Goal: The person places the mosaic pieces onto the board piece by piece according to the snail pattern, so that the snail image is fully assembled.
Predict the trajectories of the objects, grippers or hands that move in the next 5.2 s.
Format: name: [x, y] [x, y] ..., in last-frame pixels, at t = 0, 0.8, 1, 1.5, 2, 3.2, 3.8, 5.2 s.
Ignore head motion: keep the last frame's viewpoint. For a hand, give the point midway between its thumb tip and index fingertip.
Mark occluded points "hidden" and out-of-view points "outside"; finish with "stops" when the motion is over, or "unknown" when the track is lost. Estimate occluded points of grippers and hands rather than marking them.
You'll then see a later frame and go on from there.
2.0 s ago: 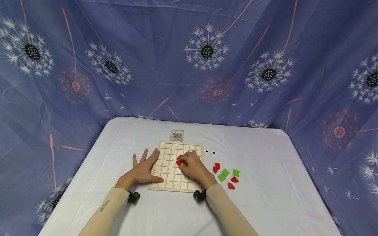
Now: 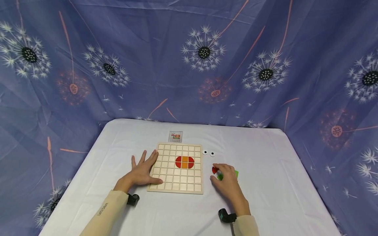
red quarter-circle tile: [214, 170] [213, 168] [211, 166] [211, 170] [211, 171] [193, 171] [190, 172] [190, 173]
right hand: [212, 172] [211, 168] [209, 166] [209, 170] [210, 174] [191, 173] [188, 174] [218, 178]

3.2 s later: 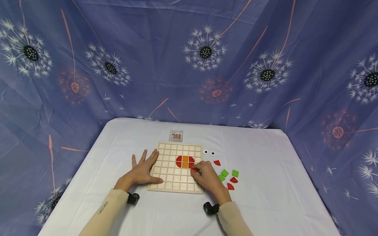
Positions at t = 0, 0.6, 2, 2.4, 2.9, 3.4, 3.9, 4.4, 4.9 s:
green square tile: [221, 178] [221, 178] [221, 178] [221, 178] [219, 178] [210, 174] [199, 172] [190, 171] [185, 171]
right hand: [191, 173] [188, 174] [218, 179] [222, 179] [219, 182] [210, 177] [198, 175] [189, 174] [184, 174]

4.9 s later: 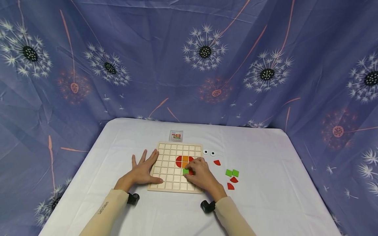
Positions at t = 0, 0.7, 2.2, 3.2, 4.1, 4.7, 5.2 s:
green square tile: [236, 173] [236, 173] [236, 173] [236, 173] [231, 168] [206, 165] [189, 166]
right hand: [184, 174] [183, 174] [211, 175] [240, 174] [233, 170] [206, 168] [190, 167]

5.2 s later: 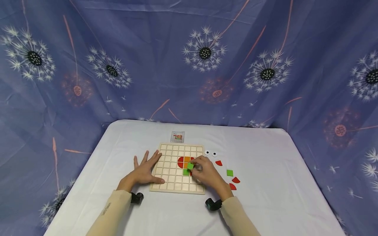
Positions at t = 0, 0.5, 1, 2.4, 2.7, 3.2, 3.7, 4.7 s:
green square tile: [190, 167] [183, 171] [179, 172] stops
right hand: [191, 168] [184, 173] [180, 174] [179, 173] [179, 173] [207, 168] [229, 173] [231, 175]

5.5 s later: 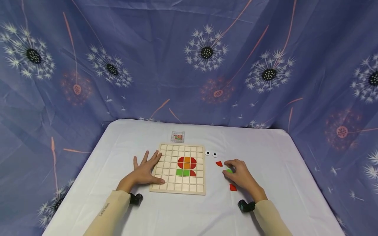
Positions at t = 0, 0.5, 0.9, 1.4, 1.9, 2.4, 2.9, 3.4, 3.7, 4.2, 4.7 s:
red quarter-circle tile: [219, 163] [219, 164] [218, 165] [209, 164] [191, 166] [179, 170] [173, 171] stops
right hand: [225, 169] [219, 166] [218, 167] [208, 167] [191, 169] [179, 172] [173, 174] [173, 174] [172, 174] [173, 173] [189, 168]

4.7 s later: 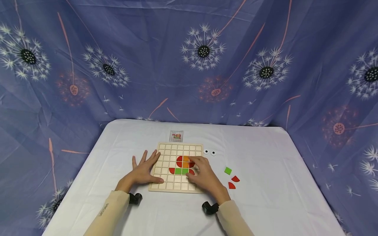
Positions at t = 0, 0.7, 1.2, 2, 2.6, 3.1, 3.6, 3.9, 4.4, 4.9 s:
green square tile: [228, 170] [228, 170] [228, 171] [224, 169] [204, 162] [186, 161] [175, 164] [173, 164] stops
right hand: [187, 167] [227, 171] [230, 172] [225, 171] [205, 164] [186, 163] [175, 165] [172, 165] [171, 165] [182, 167]

